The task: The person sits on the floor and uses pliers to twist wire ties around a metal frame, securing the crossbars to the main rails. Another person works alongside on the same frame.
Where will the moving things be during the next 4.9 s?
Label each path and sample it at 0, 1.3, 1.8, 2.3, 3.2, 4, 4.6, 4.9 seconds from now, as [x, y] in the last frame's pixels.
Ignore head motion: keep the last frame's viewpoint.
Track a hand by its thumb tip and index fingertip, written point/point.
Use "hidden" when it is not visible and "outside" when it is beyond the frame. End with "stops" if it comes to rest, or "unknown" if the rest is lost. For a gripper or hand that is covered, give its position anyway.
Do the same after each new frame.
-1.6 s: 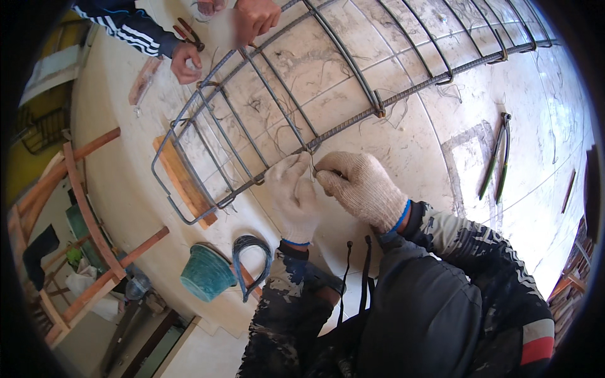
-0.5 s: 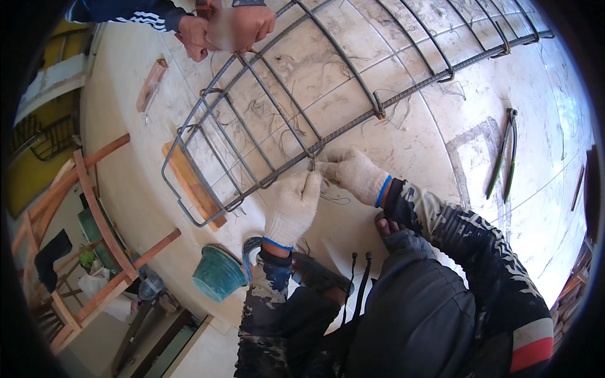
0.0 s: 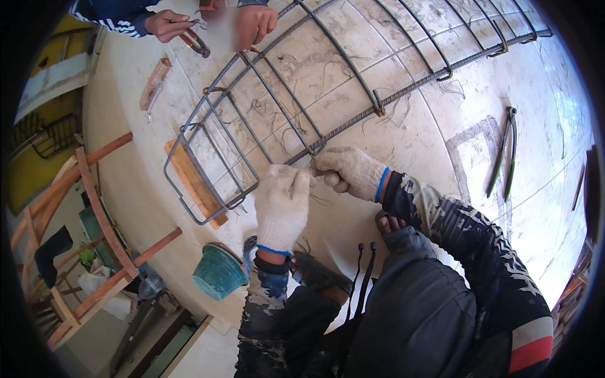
green-handled pliers: [505, 151] [505, 151] [505, 151] [505, 151] [505, 151] [470, 178] [366, 201] [340, 217]
thin tie wire: [313, 170] [316, 158] [308, 150] [314, 168] hidden [309, 156] stops
left hand: [304, 172]/[305, 176] [298, 155]/[302, 170] [301, 153]/[304, 169] [282, 164]/[283, 162] [307, 198]/[305, 188] [291, 145]/[321, 152] [299, 157]/[305, 159] [295, 168]/[302, 179]
right hand: [333, 178]/[316, 173] [325, 163]/[321, 170] [315, 175]/[310, 177] [302, 110]/[317, 116] [339, 198]/[341, 189] [468, 182]/[463, 169] [373, 216]/[355, 204] [345, 225]/[326, 213]

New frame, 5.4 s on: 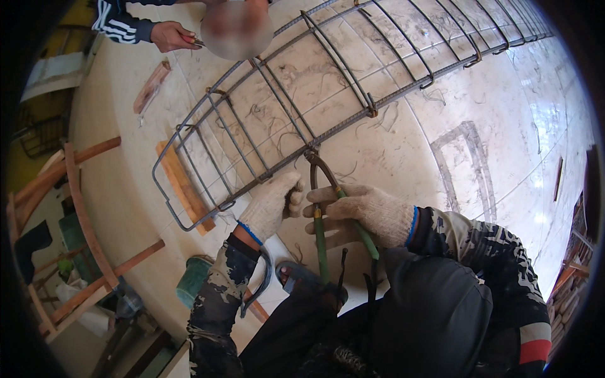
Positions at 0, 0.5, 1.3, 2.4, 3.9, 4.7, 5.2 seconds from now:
green-handled pliers: [331, 200] [329, 207] [331, 207] [327, 212] [325, 206] [316, 209] [323, 210]
left hand: [292, 171]/[299, 188] [296, 171]/[304, 189] [343, 157]/[368, 169] [347, 177]/[361, 190] [342, 181]/[351, 185] [312, 206]/[335, 192] [331, 180]/[334, 193]
right hand: [329, 206]/[310, 199] [315, 205]/[307, 206] [351, 210]/[354, 215] [343, 219]/[330, 226] [320, 235]/[338, 249] [331, 231]/[324, 251] [324, 232]/[317, 250]

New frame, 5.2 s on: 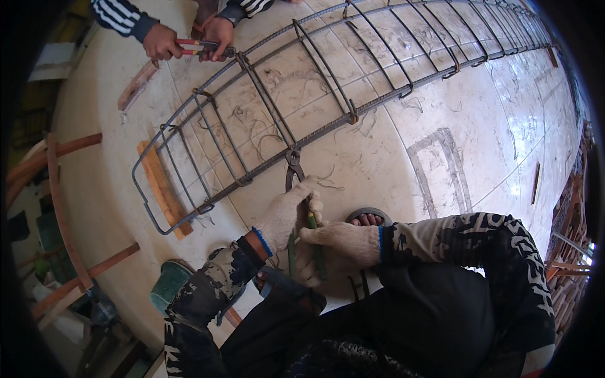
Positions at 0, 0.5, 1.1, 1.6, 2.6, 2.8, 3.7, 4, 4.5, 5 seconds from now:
green-handled pliers: [302, 208] [313, 206] [308, 206] [308, 211] [319, 212] [314, 213] [322, 211] [319, 212] [318, 206] [316, 207]
left hand: [309, 183]/[312, 195] [318, 186]/[320, 200] [315, 182]/[328, 194] [314, 180]/[316, 196] [321, 191]/[334, 198] [315, 191]/[330, 196] [334, 188]/[321, 202] [327, 192]/[317, 203] [320, 187]/[328, 198] [307, 169]/[316, 191]
right hand: [302, 232]/[295, 252] [301, 249]/[305, 246] [293, 238]/[286, 243] [298, 255]/[296, 254] [317, 251]/[315, 246] [312, 240]/[307, 242] [327, 239]/[315, 244] [331, 257]/[321, 247] [319, 238]/[320, 240] [322, 225]/[318, 227]

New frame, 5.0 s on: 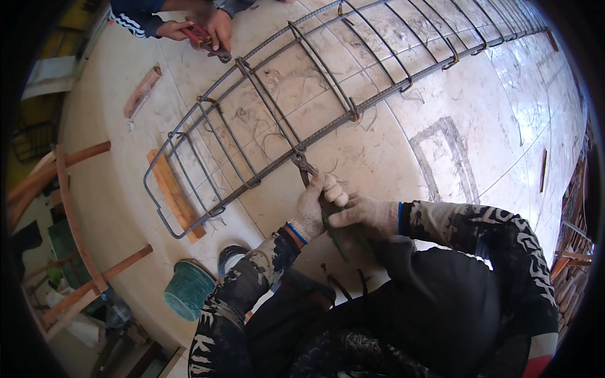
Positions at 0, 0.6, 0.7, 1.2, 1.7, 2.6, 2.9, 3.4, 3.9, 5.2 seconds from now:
green-handled pliers: [323, 203] [339, 194] [339, 194] [330, 199] [326, 203] [321, 209] [318, 213] [331, 204] [329, 204] [341, 199]
left hand: [313, 167]/[323, 188] [337, 178]/[345, 176] [338, 177]/[348, 171] [324, 205]/[339, 178] [320, 205]/[334, 182] [321, 174]/[327, 193] [319, 172]/[324, 189] [334, 188]/[344, 201] [322, 194]/[336, 188] [336, 211]/[341, 204]
right hand: [329, 221]/[326, 222] [340, 216]/[351, 203] [349, 214]/[359, 199] [341, 209]/[342, 203] [341, 210]/[338, 213] [322, 218]/[318, 231] [317, 219]/[304, 233] [321, 234]/[323, 233] [319, 226]/[316, 229] [373, 209]/[378, 203]

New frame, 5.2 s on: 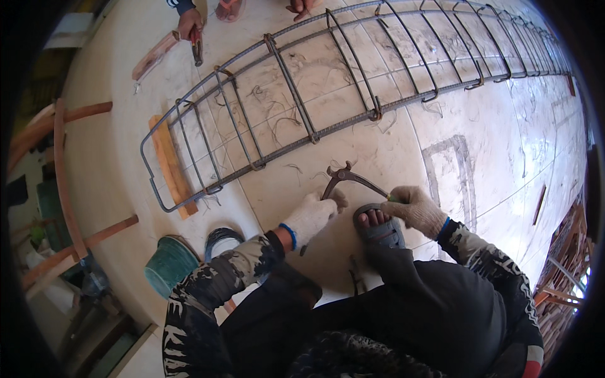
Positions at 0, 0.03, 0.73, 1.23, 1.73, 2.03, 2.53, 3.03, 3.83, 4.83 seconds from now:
green-handled pliers: [350, 194] [349, 193] [447, 172] [406, 194] stops
coil of dark wire: [223, 244] [223, 244] [223, 244] [224, 260] [219, 263] [217, 265] [214, 268] [227, 264] [205, 273] [177, 316]
thin tie wire: hidden hidden hidden hidden hidden hidden [241, 253] [230, 252] hidden [275, 184]
left hand: [340, 206]/[345, 200] [341, 203]/[345, 197] [245, 256]/[236, 252] [262, 251]/[250, 246] [260, 252]/[250, 246] [261, 251]/[250, 245] [262, 258]/[249, 252] [255, 270]/[248, 264] [223, 288]/[213, 288] [239, 179]/[260, 184]
right hand: [377, 209]/[382, 205] [376, 212]/[379, 207] [438, 180]/[448, 176] [264, 226]/[273, 214] [252, 234]/[263, 225] [258, 237]/[268, 229] [238, 252]/[244, 250] [226, 247]/[231, 248] [404, 117]/[404, 134] [285, 164]/[292, 180]

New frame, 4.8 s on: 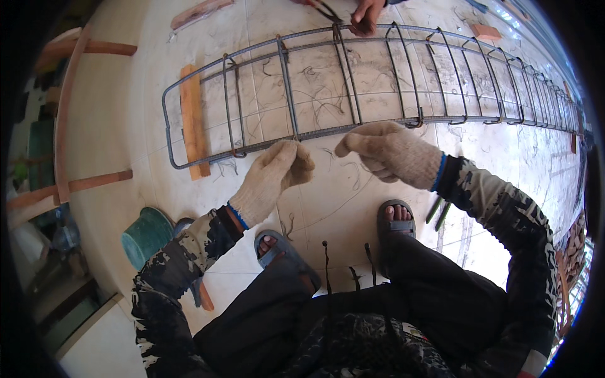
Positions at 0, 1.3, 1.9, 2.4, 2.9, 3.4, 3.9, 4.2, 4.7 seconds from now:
thin tie wire: [326, 156] [279, 151] [286, 146] [197, 105] [303, 195] [308, 189] [280, 145] [262, 142] [264, 143]
left hand: [288, 143]/[304, 155] [193, 75]/[213, 89] [216, 79]/[233, 110] [169, 76]/[174, 113] [260, 100]/[273, 124] [280, 113]/[314, 115] [251, 96]/[271, 121] [227, 96]/[250, 122] [219, 97]/[249, 120]
right hand: [350, 137]/[343, 156] [318, 190]/[326, 187] [314, 155]/[316, 158] [340, 152]/[335, 183] [319, 163]/[329, 181] [315, 166]/[322, 173] [313, 182]/[322, 170] [305, 199]/[318, 173] [301, 188]/[313, 164]

